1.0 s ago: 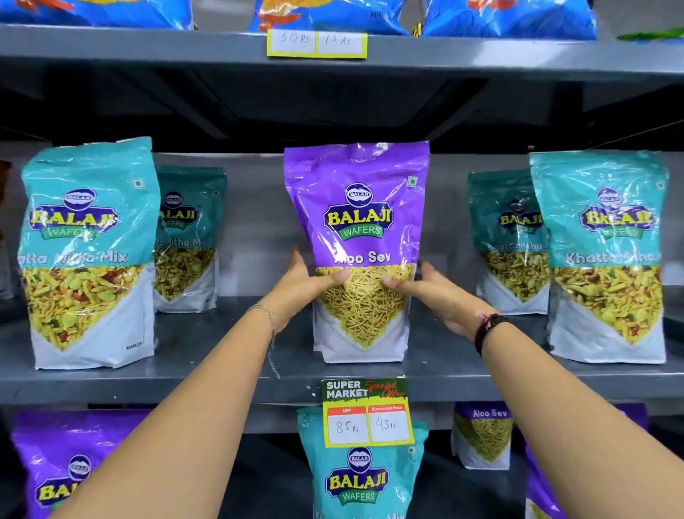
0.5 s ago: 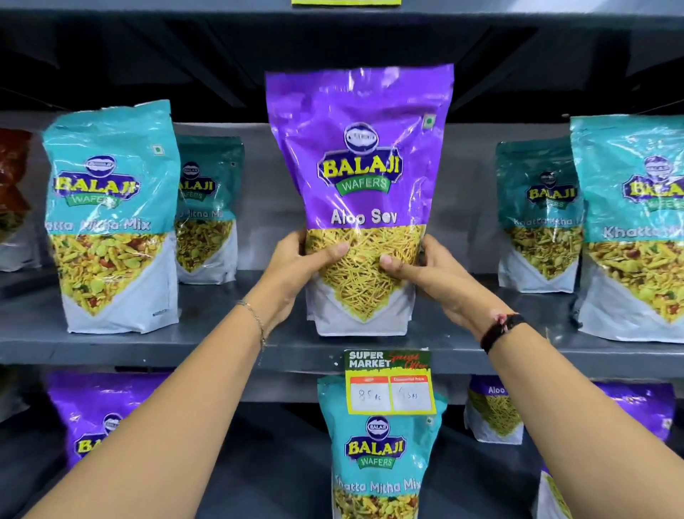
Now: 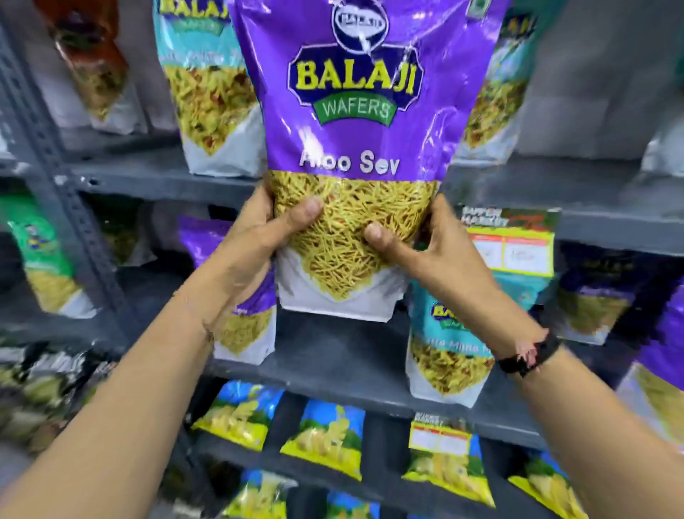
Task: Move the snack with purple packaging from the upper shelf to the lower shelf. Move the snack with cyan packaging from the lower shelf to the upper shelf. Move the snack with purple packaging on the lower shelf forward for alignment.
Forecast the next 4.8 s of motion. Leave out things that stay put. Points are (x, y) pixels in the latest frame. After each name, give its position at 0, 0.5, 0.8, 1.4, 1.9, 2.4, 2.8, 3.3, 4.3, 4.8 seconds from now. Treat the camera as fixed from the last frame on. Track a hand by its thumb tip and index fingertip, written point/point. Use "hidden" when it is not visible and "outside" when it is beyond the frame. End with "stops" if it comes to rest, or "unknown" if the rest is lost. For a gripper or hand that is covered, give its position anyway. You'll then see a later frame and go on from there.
purple Balaji Aloo Sev snack bag: (353, 144) (329, 290) (339, 297) (341, 308) (341, 308) (341, 308) (341, 308) (341, 308) (341, 308) (353, 309)
cyan Balaji Khatta Mitha Mix snack bag: (454, 334) (454, 334) (454, 334) (454, 334) (450, 330) (475, 314) (577, 89) (536, 27) (485, 185) (485, 185)
left hand: (332, 209)/(320, 173) (319, 360)/(309, 312) (331, 351)/(322, 318) (340, 343)/(312, 310) (427, 376)/(415, 339) (435, 384)/(430, 339) (519, 224)/(497, 178) (492, 105)/(469, 79) (320, 358)/(300, 324) (334, 361)/(329, 334)
right hand: (362, 228)/(387, 196) (333, 352)/(354, 318) (347, 344)/(361, 318) (372, 353)/(389, 320) (451, 387)/(466, 352) (477, 394)/(505, 348) (630, 228)/(641, 177) (558, 101)/(573, 80) (374, 349)/(393, 317) (367, 365)/(380, 337)

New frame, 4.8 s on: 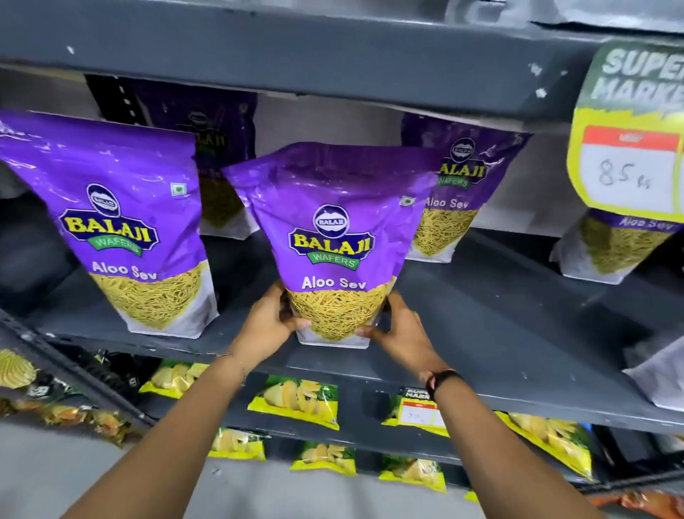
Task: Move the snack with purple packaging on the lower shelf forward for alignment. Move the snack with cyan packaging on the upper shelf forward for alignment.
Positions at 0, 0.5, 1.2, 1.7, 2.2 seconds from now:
purple Balaji Aloo Sev snack bag: (333, 250) (460, 277) (478, 290) (643, 344) (643, 344)
cyan Balaji Khatta Mitha Mix snack bag: (609, 13) (609, 13) (609, 13) (609, 13) outside
left hand: (308, 321)/(300, 284) (419, 346)/(404, 305) (425, 335)/(397, 275) outside outside
right hand: (354, 327)/(371, 285) (465, 356)/(478, 313) (504, 342)/(537, 292) unknown

